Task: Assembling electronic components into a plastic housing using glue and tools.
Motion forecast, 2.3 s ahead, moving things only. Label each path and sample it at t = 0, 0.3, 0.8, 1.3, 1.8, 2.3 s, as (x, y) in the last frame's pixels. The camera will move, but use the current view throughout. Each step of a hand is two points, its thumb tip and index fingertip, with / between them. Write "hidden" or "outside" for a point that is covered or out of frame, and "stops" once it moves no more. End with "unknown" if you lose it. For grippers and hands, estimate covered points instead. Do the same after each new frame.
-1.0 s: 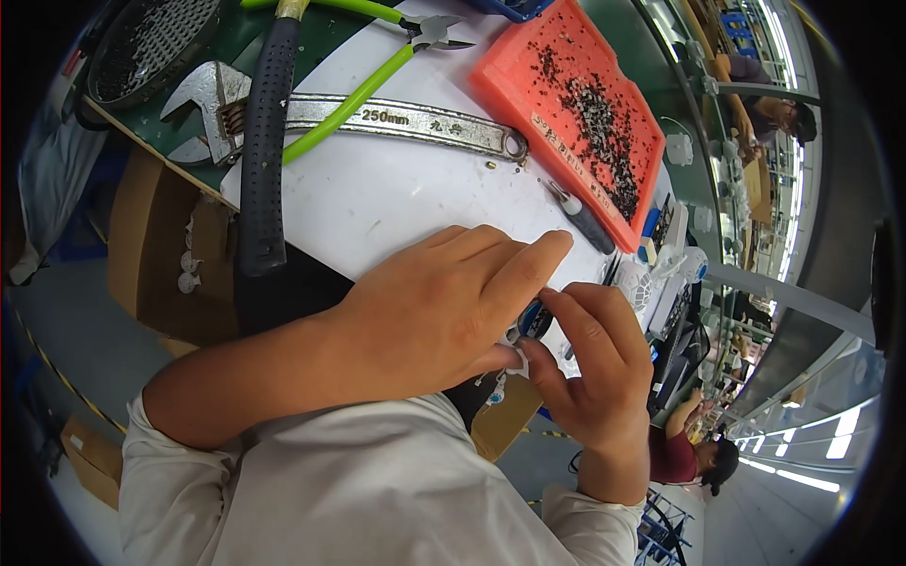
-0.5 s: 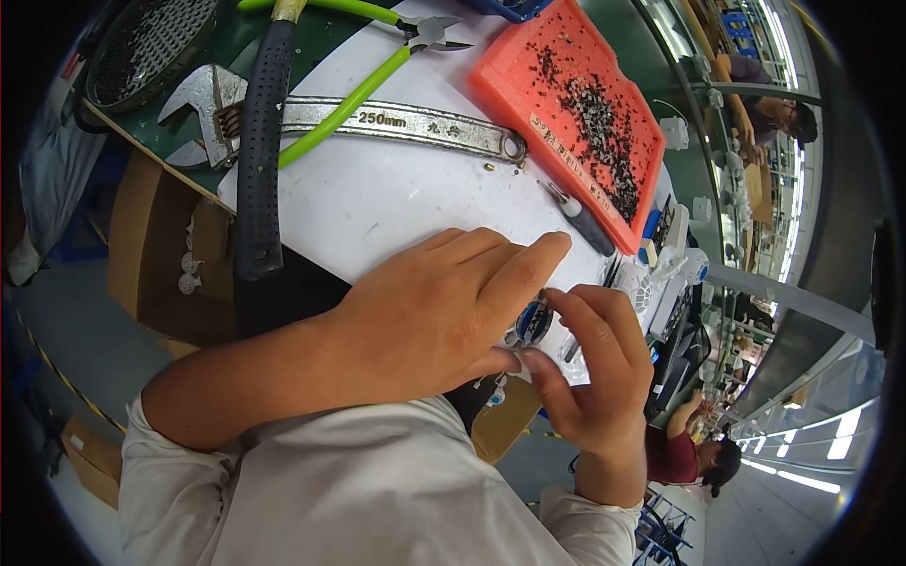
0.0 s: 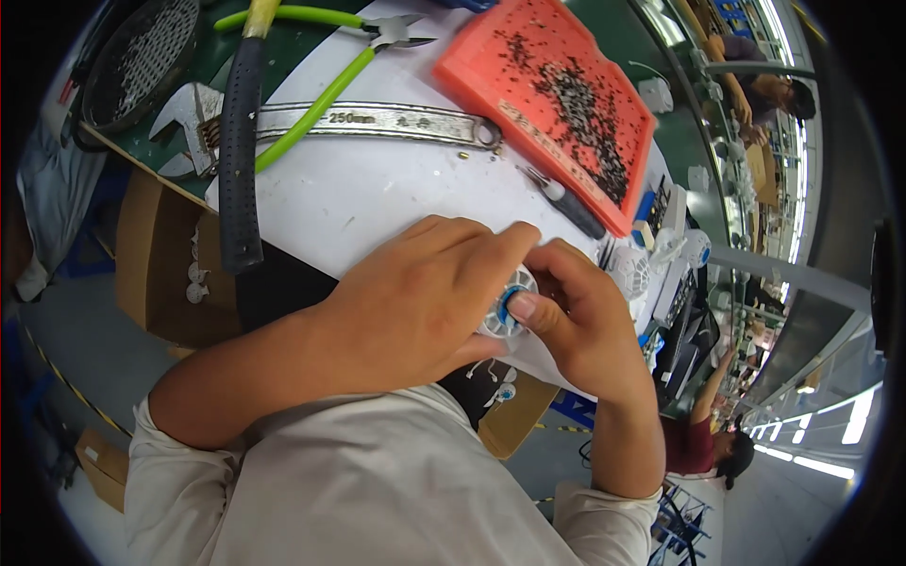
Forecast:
white round plastic housing with blue center: (507, 304) (511, 315) (547, 386) (568, 442) (573, 444) (558, 434)
left hand: (488, 349)/(536, 237) (493, 365)/(547, 275) (526, 434)/(585, 346) (519, 463)/(596, 408) (557, 467)/(604, 399) (525, 459)/(587, 394)
right hand: (509, 301)/(515, 269) (498, 315)/(505, 281) (545, 432)/(587, 356) (535, 473)/(582, 392) (569, 477)/(583, 391) (553, 468)/(577, 387)

